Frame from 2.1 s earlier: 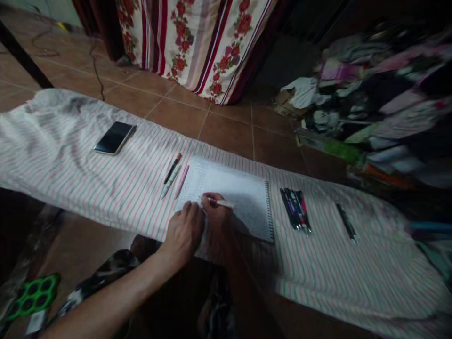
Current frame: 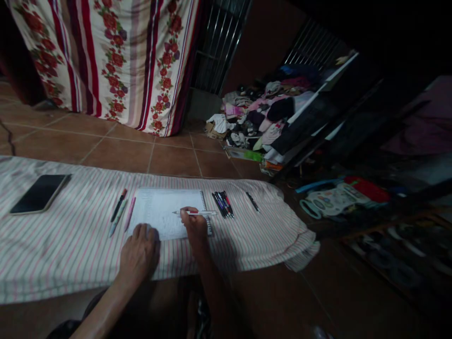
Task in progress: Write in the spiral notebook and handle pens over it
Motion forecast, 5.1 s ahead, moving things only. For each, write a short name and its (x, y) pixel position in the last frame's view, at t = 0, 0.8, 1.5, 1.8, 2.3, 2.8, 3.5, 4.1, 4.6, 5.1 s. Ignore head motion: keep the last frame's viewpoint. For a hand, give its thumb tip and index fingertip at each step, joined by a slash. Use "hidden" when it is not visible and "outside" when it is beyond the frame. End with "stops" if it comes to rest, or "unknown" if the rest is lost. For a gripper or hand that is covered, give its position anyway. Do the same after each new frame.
white pen with red grip: (194, 213) (259, 207) (252, 202) (252, 201) stops
mint green patterned pen: (118, 218) (118, 218) (118, 218) (118, 218) (118, 218) (118, 218) (119, 210) (121, 207) (146, 212) (138, 215)
left hand: (151, 239)/(152, 236) (156, 242)/(159, 238) (157, 243)/(160, 238) (157, 242)/(160, 236) (156, 242)/(158, 234) (153, 240)/(156, 237) (113, 224)/(111, 224) (119, 217)/(118, 222) (144, 218)/(144, 220) (150, 217)/(147, 218)
right hand: (183, 211)/(181, 213) (258, 218)/(258, 213) (256, 209)/(256, 206) (255, 208)/(256, 207) (255, 208)/(256, 206) (218, 196)/(218, 194) (163, 214)/(163, 212) (162, 217)/(162, 215) (161, 216)/(160, 216) (160, 216)/(156, 219)

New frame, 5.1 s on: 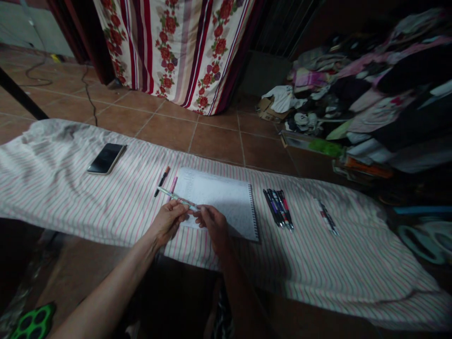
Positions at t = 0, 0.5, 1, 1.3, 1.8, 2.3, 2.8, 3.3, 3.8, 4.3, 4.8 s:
mint green patterned pen: (178, 199) (185, 205) (199, 206) (197, 207) (192, 208) (192, 207) (198, 210) (198, 211) stops
left hand: (191, 207)/(188, 206) (198, 209)/(196, 204) (202, 208)/(198, 204) (201, 209)/(198, 204) (197, 208)/(194, 206) (196, 208)/(192, 205) (200, 217)/(200, 208) (194, 217)/(199, 210) (197, 221)/(201, 211) (198, 219)/(203, 216) (198, 219)/(201, 216)
right hand: (201, 208)/(197, 209) (205, 207)/(204, 206) (220, 205)/(221, 198) (221, 203)/(219, 205) (216, 204)/(215, 207) (216, 202)/(214, 205) (219, 203)/(219, 201) (216, 202)/(214, 199) stops

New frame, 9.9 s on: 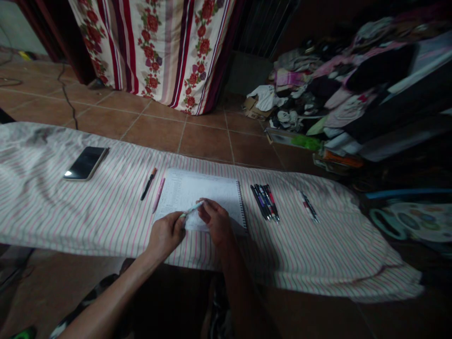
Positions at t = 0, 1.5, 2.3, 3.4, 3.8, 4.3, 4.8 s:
right hand: (203, 202)/(202, 200) (206, 201)/(205, 201) (207, 202)/(210, 200) (215, 208)/(209, 201) (211, 209)/(208, 203) (213, 206)/(210, 201) (201, 210)/(196, 206)

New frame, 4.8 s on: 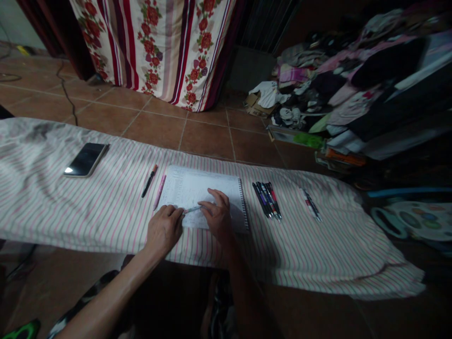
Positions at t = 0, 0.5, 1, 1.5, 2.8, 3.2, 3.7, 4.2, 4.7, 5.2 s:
mint green patterned pen: (186, 211) (181, 211) (178, 211) (175, 210) (171, 209) (175, 211) (177, 213) stops
left hand: (182, 216)/(184, 214) (177, 217)/(179, 214) (175, 216)/(175, 214) (167, 218)/(172, 213) (168, 215)/(169, 211) (172, 218)/(174, 212) (177, 219)/(179, 212) (178, 217)/(178, 214) (178, 216)/(178, 215) (181, 218)/(181, 212)
right hand: (203, 208)/(198, 204) (205, 205)/(200, 204) (205, 204)/(200, 202) (207, 202)/(203, 201) (197, 203)/(190, 203) (192, 204)/(187, 203) (187, 207)/(182, 207) (186, 209)/(180, 205) (196, 205)/(189, 200) (191, 207)/(187, 207)

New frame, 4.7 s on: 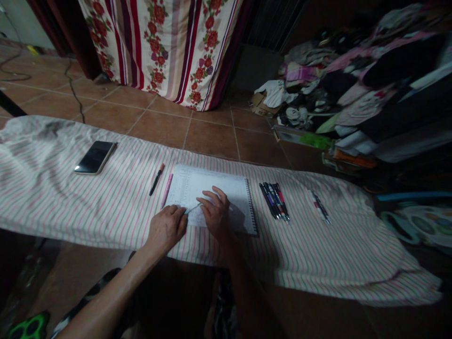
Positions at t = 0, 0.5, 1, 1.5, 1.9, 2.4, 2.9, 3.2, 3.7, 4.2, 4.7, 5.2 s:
thin white pen refill: hidden hidden hidden hidden hidden hidden hidden hidden (200, 217) (213, 210) (217, 199) (216, 197)
right hand: (203, 204)/(197, 200) (199, 206)/(194, 206) (198, 207)/(194, 208) (204, 205)/(200, 204) (208, 206)/(203, 202) (208, 204)/(205, 204) (200, 215)/(196, 210) (197, 217)/(195, 216) (206, 214)/(203, 216) (228, 209)/(224, 210) (228, 203)/(226, 204) (226, 205)/(222, 201)

